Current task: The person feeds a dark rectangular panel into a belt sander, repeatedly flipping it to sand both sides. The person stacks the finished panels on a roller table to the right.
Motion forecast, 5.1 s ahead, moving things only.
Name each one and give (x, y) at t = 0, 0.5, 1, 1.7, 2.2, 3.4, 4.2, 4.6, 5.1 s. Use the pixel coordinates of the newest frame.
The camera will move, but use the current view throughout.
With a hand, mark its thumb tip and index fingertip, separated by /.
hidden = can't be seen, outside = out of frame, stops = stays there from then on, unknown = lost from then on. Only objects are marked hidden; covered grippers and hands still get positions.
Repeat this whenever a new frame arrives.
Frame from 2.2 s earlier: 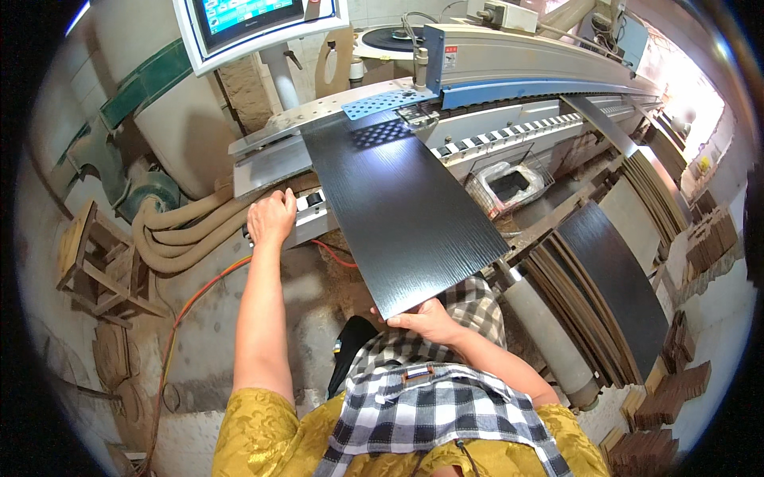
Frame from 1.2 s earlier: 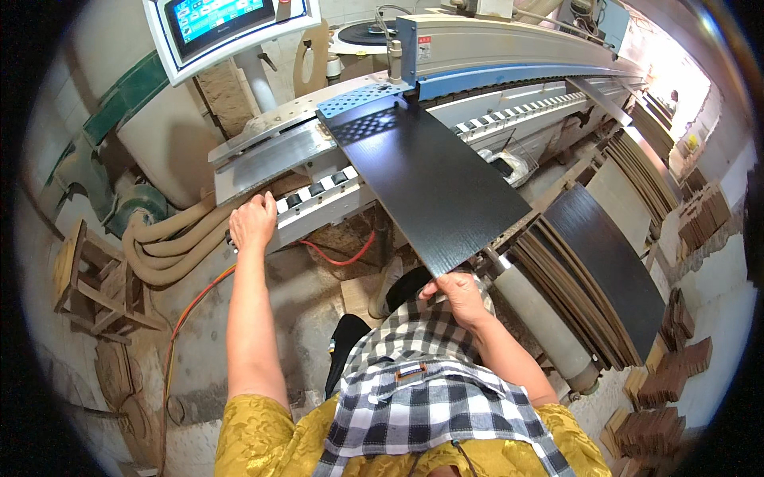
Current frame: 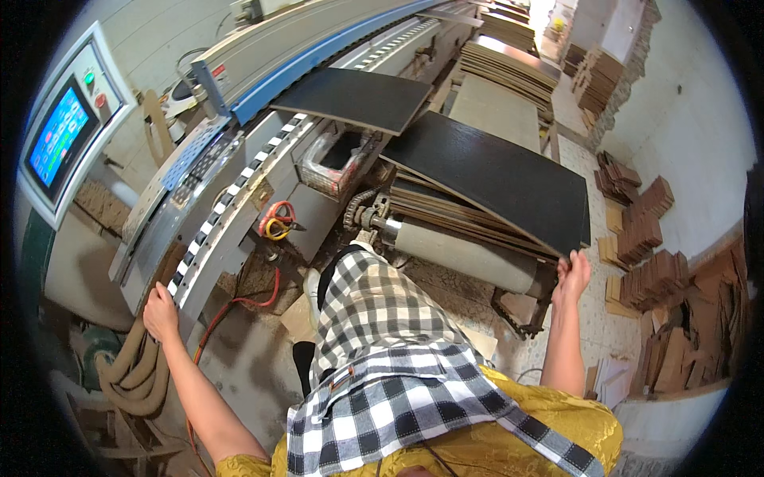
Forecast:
dark rectangular panel: (495, 176) (455, 190) (244, 248) (173, 286) (189, 260) (325, 80) stops
dark rectangular panel: hidden hidden (495, 172) (495, 172) (495, 172) (495, 172) (500, 187) (479, 197) (299, 219)
right hand: (574, 254)/(577, 250) (513, 282)/(505, 261) (390, 284)/(375, 270) (293, 353)/(284, 343) (303, 328)/(294, 320) (514, 219)/(524, 203) (537, 255)/(532, 249) (522, 278)/(518, 258) (432, 284)/(414, 258)

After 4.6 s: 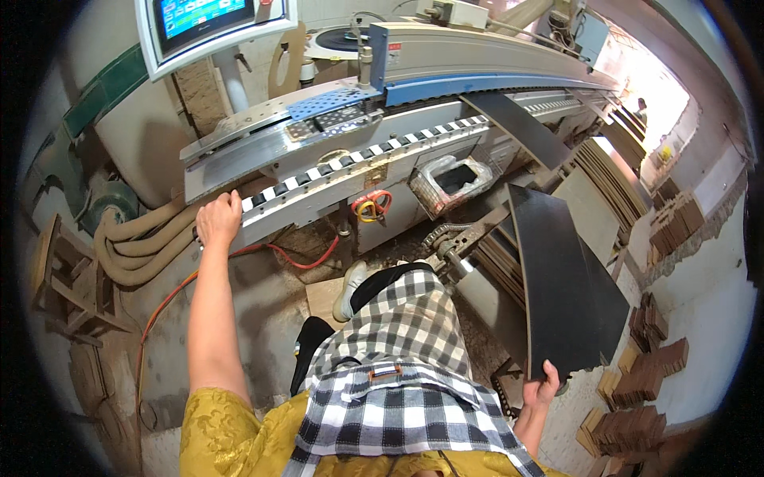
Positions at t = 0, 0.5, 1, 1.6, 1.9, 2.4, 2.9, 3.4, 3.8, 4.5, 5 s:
dark rectangular panel: (557, 280) (431, 220) (325, 212) (342, 204) (368, 189) (434, 175) (537, 141) stops
dark rectangular panel: (609, 304) (609, 304) (609, 304) (609, 304) (609, 304) (609, 304) (609, 304) (570, 271) (565, 281) (473, 236) (338, 212)
right hand: (546, 364)/(551, 346) (487, 331)/(482, 302) (351, 322)/(344, 309) (355, 310)/(349, 296) (380, 292)/(373, 285) (443, 252)/(428, 265) (607, 352)/(615, 355) (609, 356)/(609, 359) (574, 373)/(571, 367) (509, 348)/(503, 319) (359, 321)/(344, 301)

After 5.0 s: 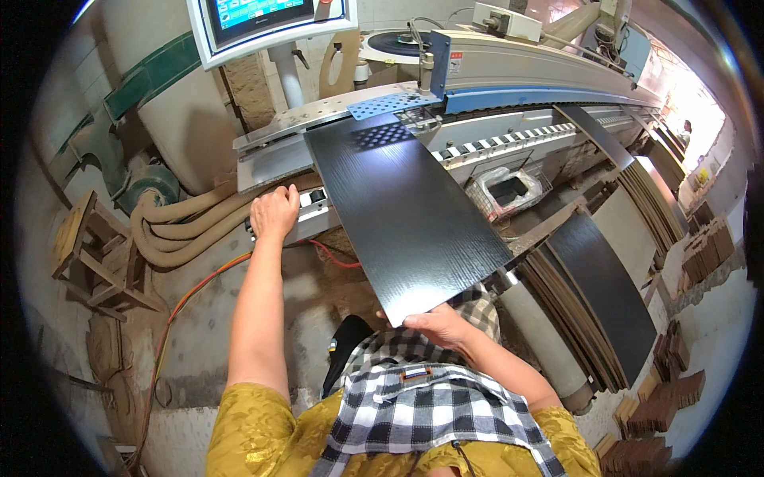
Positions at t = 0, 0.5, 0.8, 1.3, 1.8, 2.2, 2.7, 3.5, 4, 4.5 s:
dark rectangular panel: (403, 215) (403, 208) (425, 202) (468, 186) (599, 137) stops
dark rectangular panel: (606, 290) (606, 290) (606, 290) (606, 290) (606, 290) (606, 290) (641, 297) (549, 254) (422, 214) (403, 209)
right hand: (406, 321)/(392, 301) (392, 316)/(389, 301) (406, 308)/(402, 294) (459, 275)/(450, 283) (553, 281)/(547, 273) (628, 373)/(632, 380) (591, 384)/(589, 380) (549, 366)/(545, 347) (434, 306)/(422, 291) (388, 317)/(385, 305)

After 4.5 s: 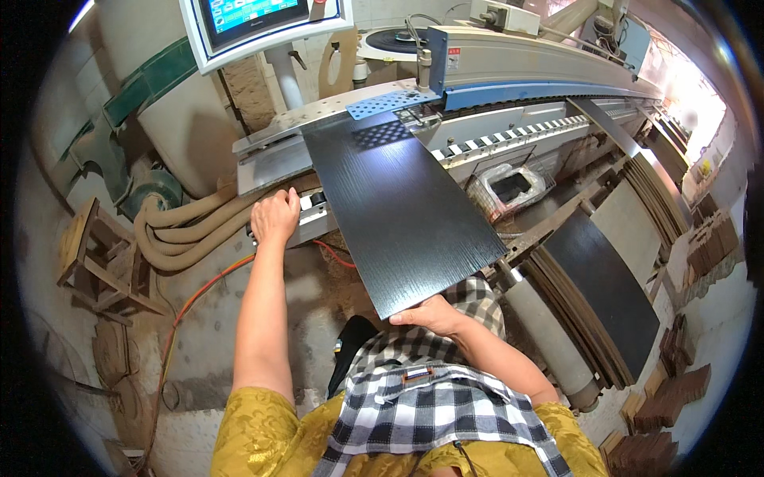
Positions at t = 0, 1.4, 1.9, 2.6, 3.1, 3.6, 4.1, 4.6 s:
dark rectangular panel: (401, 211) (598, 130) stops
dark rectangular panel: (609, 284) (609, 284) (604, 285) (590, 290) (471, 218) (394, 216) (403, 209) (442, 192)
right hand: (391, 318)/(388, 306) (594, 323)/(603, 316) (629, 380)/(629, 380) (579, 387)/(583, 371) (519, 312)/(511, 297) (392, 324)/(384, 308) (395, 319)/(390, 305) (440, 290)/(432, 294)

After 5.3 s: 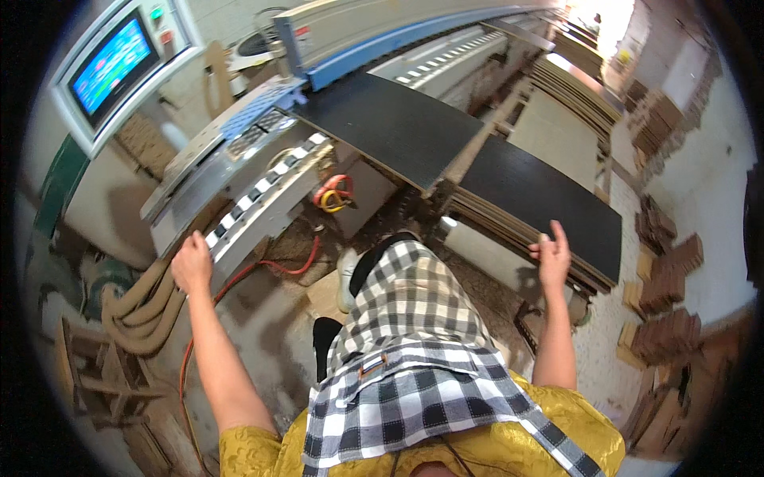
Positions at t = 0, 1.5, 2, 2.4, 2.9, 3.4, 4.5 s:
dark rectangular panel: (549, 200) (469, 190) (260, 225) (236, 236) (248, 223) (280, 188) (434, 82)
right hand: (547, 238)/(555, 226) (538, 301)/(529, 280) (368, 289)/(352, 281) (324, 326)/(314, 313) (335, 311)/(329, 299) (369, 265)/(362, 266) (612, 279)/(612, 280)

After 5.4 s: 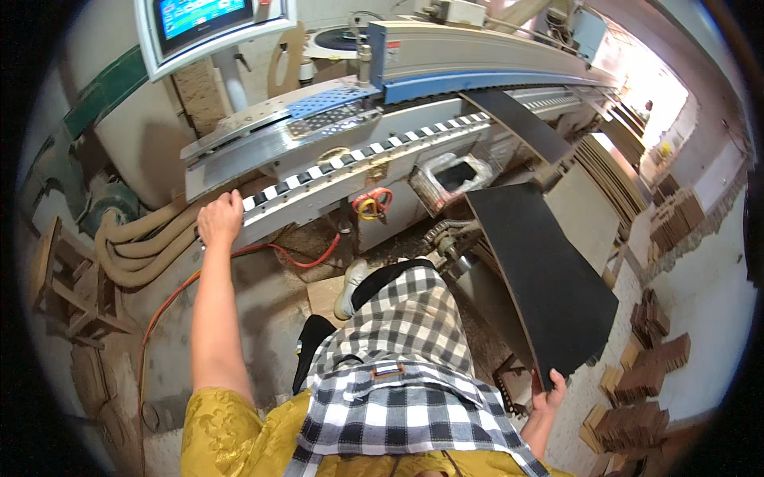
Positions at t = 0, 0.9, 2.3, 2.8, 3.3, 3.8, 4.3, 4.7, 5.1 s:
dark rectangular panel: (547, 272) (297, 200) (416, 166) (534, 107) stops
dark rectangular panel: hidden (558, 270) (558, 270) (558, 270) (556, 270) (551, 268) (494, 229) (384, 198) (340, 207)
right hand: (554, 370)/(554, 356) (350, 313)/(339, 298) (440, 250)/(426, 264) (589, 341)/(598, 344) (582, 362)/(581, 365) (565, 351)/(556, 348) (547, 337)/(544, 325) (440, 288)/(425, 276) (345, 317)/(328, 302)

